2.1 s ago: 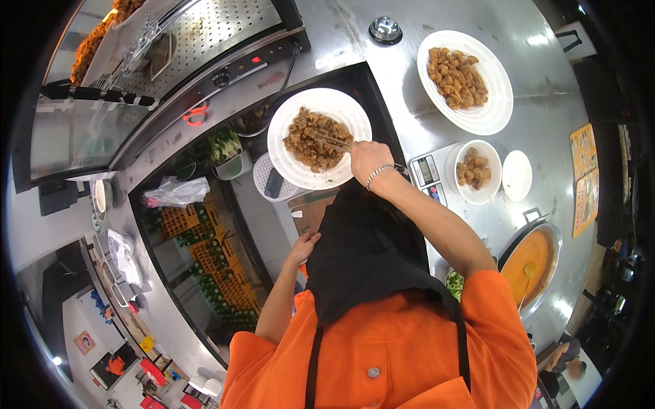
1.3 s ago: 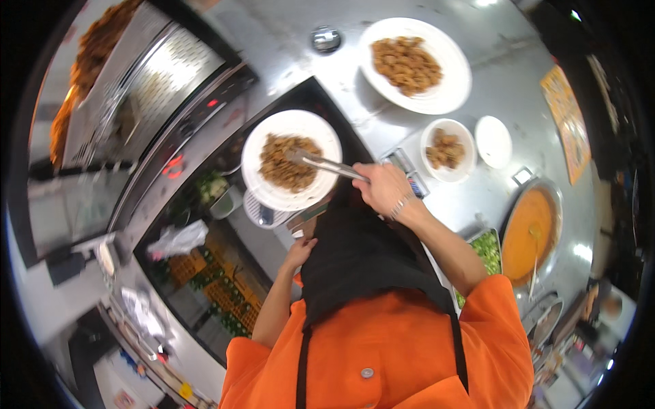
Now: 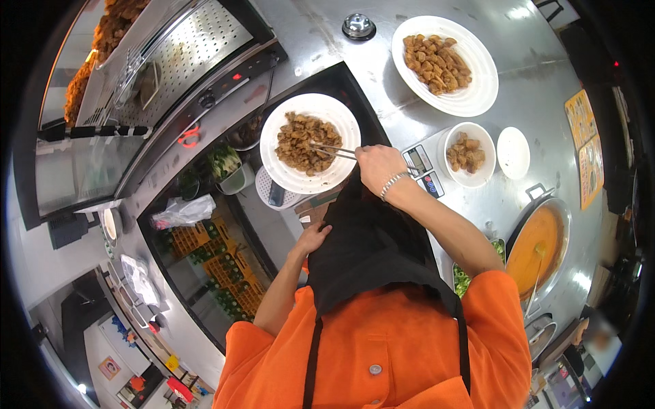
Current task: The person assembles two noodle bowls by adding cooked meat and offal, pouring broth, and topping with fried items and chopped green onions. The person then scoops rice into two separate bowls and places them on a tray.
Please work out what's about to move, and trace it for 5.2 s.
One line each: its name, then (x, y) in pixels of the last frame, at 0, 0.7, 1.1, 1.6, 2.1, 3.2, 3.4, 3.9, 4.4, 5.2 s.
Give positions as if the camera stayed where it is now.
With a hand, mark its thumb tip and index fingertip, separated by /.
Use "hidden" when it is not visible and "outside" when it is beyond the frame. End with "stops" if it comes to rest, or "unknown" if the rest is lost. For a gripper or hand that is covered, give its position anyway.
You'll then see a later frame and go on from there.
metal tongs: (340, 152) (430, 166) (349, 143) (485, 210) (477, 290) (447, 373) (465, 384) (505, 357) (535, 330) (535, 330)
small white bowl for fried meat: (470, 154) (470, 154) (470, 154) (470, 154) (466, 162) (486, 346) (496, 349) stops
long metal broth ladle: hidden hidden hidden hidden hidden hidden hidden hidden (505, 408) (508, 389)
left hand: (330, 226)/(324, 223) (336, 220)/(330, 216) (329, 220)/(323, 217) (388, 194)/(387, 181) (434, 152)/(437, 140) (479, 329)/(483, 323) (475, 341)/(470, 337) (454, 376)/(451, 371) (468, 385)/(465, 381) (489, 391)/(492, 381)
right hand: (365, 162)/(366, 161) (449, 199)/(454, 191) (369, 148)/(372, 150) (493, 238)/(500, 229) (475, 325)/(480, 321) (440, 383)/(438, 383) (462, 390)/(460, 390) (536, 355)/(538, 354) (480, 408)/(481, 404) (498, 391)/(498, 390)

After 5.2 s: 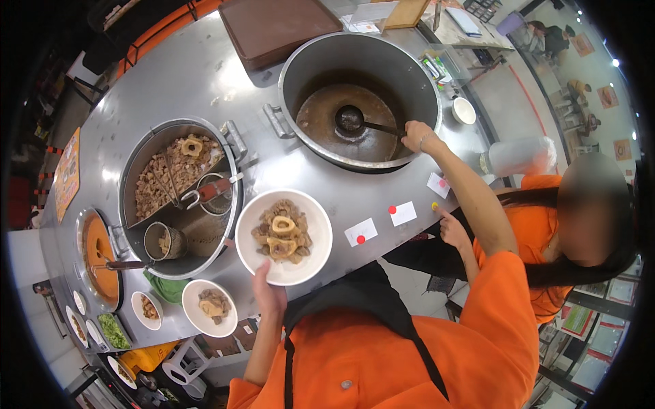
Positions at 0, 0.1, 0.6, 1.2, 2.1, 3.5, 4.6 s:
white soup bowl with two marrow bones: (283, 237) (286, 218) (285, 162) (343, 119) (366, 115) (332, 129) (350, 128)
long metal broth ladle: (374, 125) (376, 124) (380, 119) (460, 82) (461, 101) (464, 80) (477, 109)
left hand: (263, 265)/(261, 248) (252, 241)/(257, 225) (240, 182)/(253, 168) (308, 122)/(317, 118) (326, 116)/(333, 113) (290, 136)/(304, 129) (309, 134)/(319, 127)
right hand: (402, 138)/(406, 134) (408, 138)/(412, 134) (413, 135)/(417, 133) (578, 101)/(583, 100) (558, 181)/(563, 175) (569, 94)/(573, 92) (583, 149)/(581, 155)

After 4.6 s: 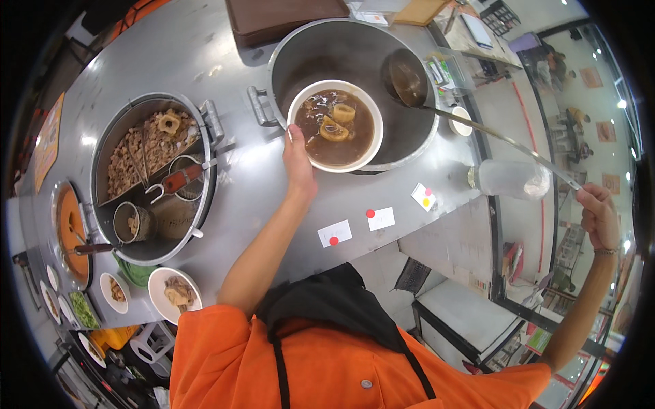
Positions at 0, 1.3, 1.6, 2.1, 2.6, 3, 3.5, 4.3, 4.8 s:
white soup bowl with two marrow bones: (335, 126) (269, 223) stops
white soup bowl with one marrow bone: (175, 296) (175, 296) (176, 293) (207, 290) (304, 149) (373, 104) (377, 104) (324, 128) (299, 136)
long metal broth ladle: (476, 126) (354, 166) (381, 156) (363, 145) (480, 110) (529, 96) (544, 121) (460, 123) (406, 113)
left hand: (288, 126)/(300, 119) (236, 269)/(241, 257) (195, 310)/(187, 300) (216, 322)/(201, 299) (253, 175)/(268, 154) (328, 106)/(335, 101) (342, 102)/(346, 99) (280, 137)/(295, 127) (251, 154)/(266, 140)
right hand: (579, 190)/(576, 195) (402, 146)/(407, 136) (405, 137)/(410, 128) (396, 139)/(398, 131) (544, 113)/(549, 102) (588, 118)/(594, 108) (553, 183)/(559, 175) (484, 136)/(487, 136) (430, 129)/(433, 126)

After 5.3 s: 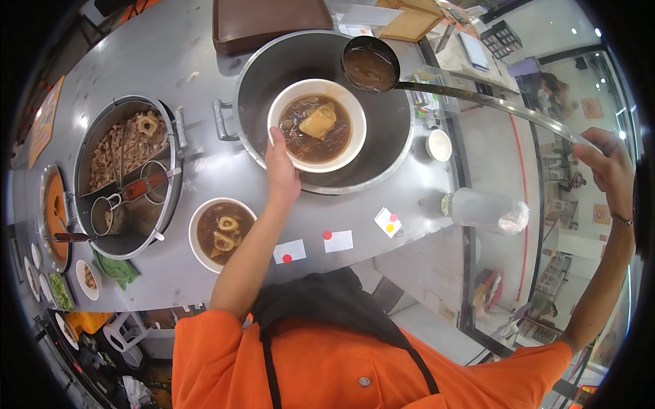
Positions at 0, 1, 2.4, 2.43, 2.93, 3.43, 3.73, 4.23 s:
metal tongs: (119, 153) (119, 153) (119, 153) (119, 153) (119, 153) (105, 148) (124, 229) (181, 276)
small white bowl for fried meat: (88, 279) (88, 279) (88, 279) (88, 279) (88, 279) (94, 296) (108, 299) (163, 263)
white soup bowl with one marrow bone: (316, 126) (314, 126) (178, 276) stops
long metal broth ladle: (466, 96) (467, 147) (298, 192) stops
left hand: (271, 129)/(286, 121) (267, 133)/(280, 124) (166, 286)/(178, 277) (166, 285)/(178, 277) (126, 308)/(126, 304) (108, 306)/(101, 298) (112, 313)/(104, 285) (147, 261)/(147, 233)
right hand: (573, 147)/(577, 147) (549, 209)/(548, 212) (370, 166)/(381, 154) (369, 168)/(381, 154) (128, 229)/(129, 209) (114, 171)/(122, 149) (147, 279)/(157, 260) (209, 299)/(203, 272)

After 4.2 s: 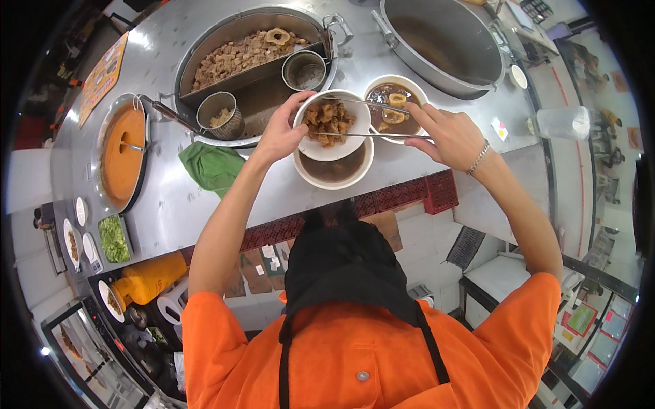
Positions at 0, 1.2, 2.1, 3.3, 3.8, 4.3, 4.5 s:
metal tongs: (377, 119) (380, 160) (397, 130) (116, 222) (76, 215) (68, 221) (70, 228)
small white bowl for fried meat: (332, 125) (307, 118) (245, 164) (81, 249) stops
left hand: (303, 129)/(314, 94) (281, 135)/(286, 102) (234, 191)/(211, 169) (84, 256)/(93, 256) (110, 258)/(120, 271) (86, 259)/(87, 260) (86, 257)/(84, 257)
right hand: (411, 140)/(413, 105) (414, 177)/(415, 152) (425, 163)/(432, 147) (125, 246)/(131, 239) (84, 232)/(87, 225) (65, 220)/(68, 209) (67, 226)/(68, 217)

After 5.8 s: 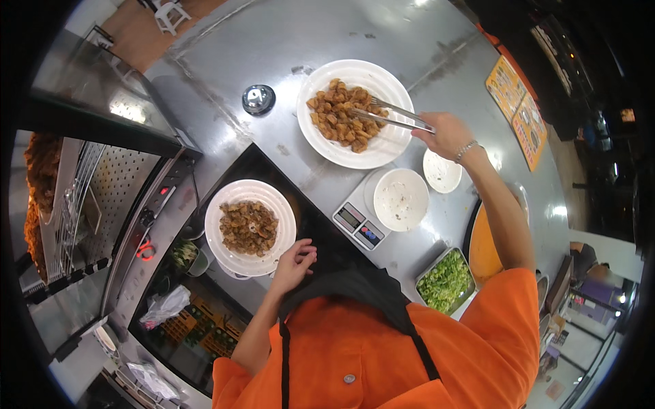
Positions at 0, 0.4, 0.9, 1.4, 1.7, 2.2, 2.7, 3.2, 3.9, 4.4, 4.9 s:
metal tongs: (394, 115) (432, 222) (378, 139) (389, 135) (436, 184) (405, 146) (446, 181) (403, 153) (408, 151) (335, 235) (298, 234)
left hand: (314, 255)/(311, 240) (325, 249)/(324, 237) (314, 256)/(310, 245) (320, 241)/(316, 230) (325, 252)/(321, 243) (322, 252)/(317, 241) (318, 257)/(313, 247) (310, 269)/(304, 259) (299, 279)/(296, 269) (253, 261)/(247, 256) (245, 264)/(238, 258)
right hand: (416, 131)/(422, 122) (454, 245)/(463, 232) (404, 157)/(411, 150) (419, 153)/(425, 152) (460, 206)/(464, 193) (435, 164)/(440, 158) (465, 205)/(473, 197) (437, 165)/(439, 161) (445, 170)/(446, 162) (363, 260)/(374, 243) (313, 252)/(325, 245)

